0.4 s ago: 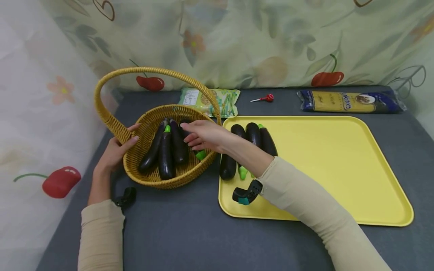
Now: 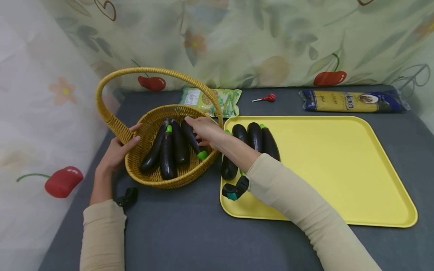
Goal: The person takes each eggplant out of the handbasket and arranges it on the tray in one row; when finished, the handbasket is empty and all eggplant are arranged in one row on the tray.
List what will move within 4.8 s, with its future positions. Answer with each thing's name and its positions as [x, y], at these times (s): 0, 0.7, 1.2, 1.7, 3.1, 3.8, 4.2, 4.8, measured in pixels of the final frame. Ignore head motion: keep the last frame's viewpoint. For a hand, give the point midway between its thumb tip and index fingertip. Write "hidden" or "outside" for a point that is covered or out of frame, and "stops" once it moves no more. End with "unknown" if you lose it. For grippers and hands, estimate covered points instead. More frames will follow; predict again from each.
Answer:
dark eggplant with green stem: [193, 139] [191, 139] [189, 141] [187, 136] [218, 170] [266, 162] [286, 148] [284, 146]
right hand: [190, 120] [194, 121] [191, 129] [186, 126] [216, 157] [265, 150] [283, 139] [282, 134]

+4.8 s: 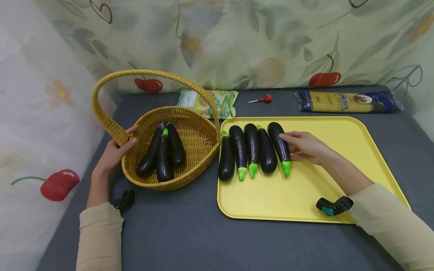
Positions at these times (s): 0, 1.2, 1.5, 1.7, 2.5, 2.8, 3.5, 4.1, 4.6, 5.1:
dark eggplant with purple stem: [176, 145] [176, 145] [176, 145] [176, 145] [176, 145] [176, 145] [176, 145] [176, 145] [176, 147] [173, 153]
right hand: [279, 135] [280, 129] [283, 125] [277, 131] [207, 145] [188, 143] [185, 131] [182, 135] [177, 139] [173, 143]

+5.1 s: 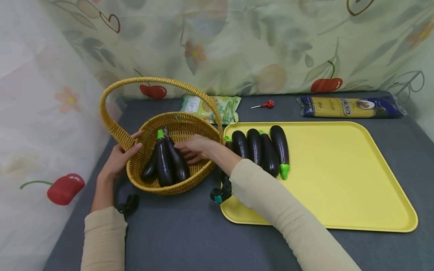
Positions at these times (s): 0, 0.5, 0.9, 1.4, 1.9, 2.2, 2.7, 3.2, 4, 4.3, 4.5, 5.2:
dark eggplant with purple stem: [177, 157] [177, 157] [177, 155] [178, 154] [175, 150] [172, 143] [178, 149] [209, 168] [272, 162] [291, 157] [297, 155] [297, 153]
right hand: [177, 147] [175, 148] [174, 147] [175, 143] [173, 136] [172, 129] [178, 131] [204, 152] [264, 146] [281, 141] [287, 140] [289, 141]

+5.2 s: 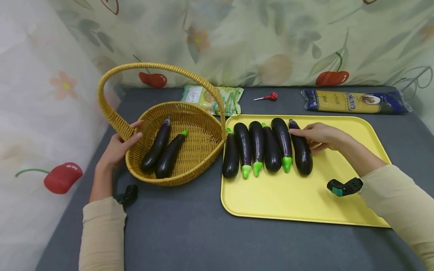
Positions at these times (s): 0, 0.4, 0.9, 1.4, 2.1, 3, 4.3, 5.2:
right hand: [292, 136] [292, 133] [294, 134] [294, 133] [301, 118] [229, 138] [179, 138] [167, 149]

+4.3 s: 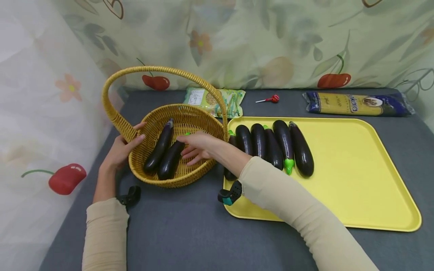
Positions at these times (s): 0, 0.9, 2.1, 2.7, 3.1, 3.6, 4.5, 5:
dark eggplant with green stem: [172, 158] [169, 155] [185, 152] [217, 166] [248, 171] [288, 161] [320, 145] [319, 150]
right hand: [182, 140] [169, 150] [186, 139] [216, 150] [244, 157] [282, 147] [316, 133] [313, 138]

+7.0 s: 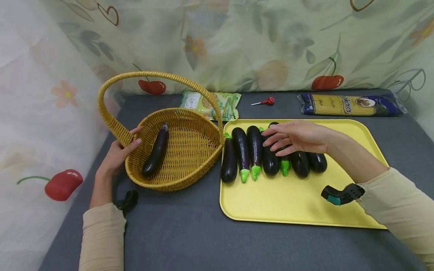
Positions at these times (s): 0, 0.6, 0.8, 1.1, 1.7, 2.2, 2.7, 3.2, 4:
dark eggplant with purple stem: [158, 151] [158, 151] [158, 151] [158, 151] [158, 151] [158, 151] [151, 152] [149, 156] [162, 150]
right hand: [265, 132] [212, 145] [198, 146] [183, 142] [174, 139] [169, 139] [158, 144] [147, 155] [161, 143]

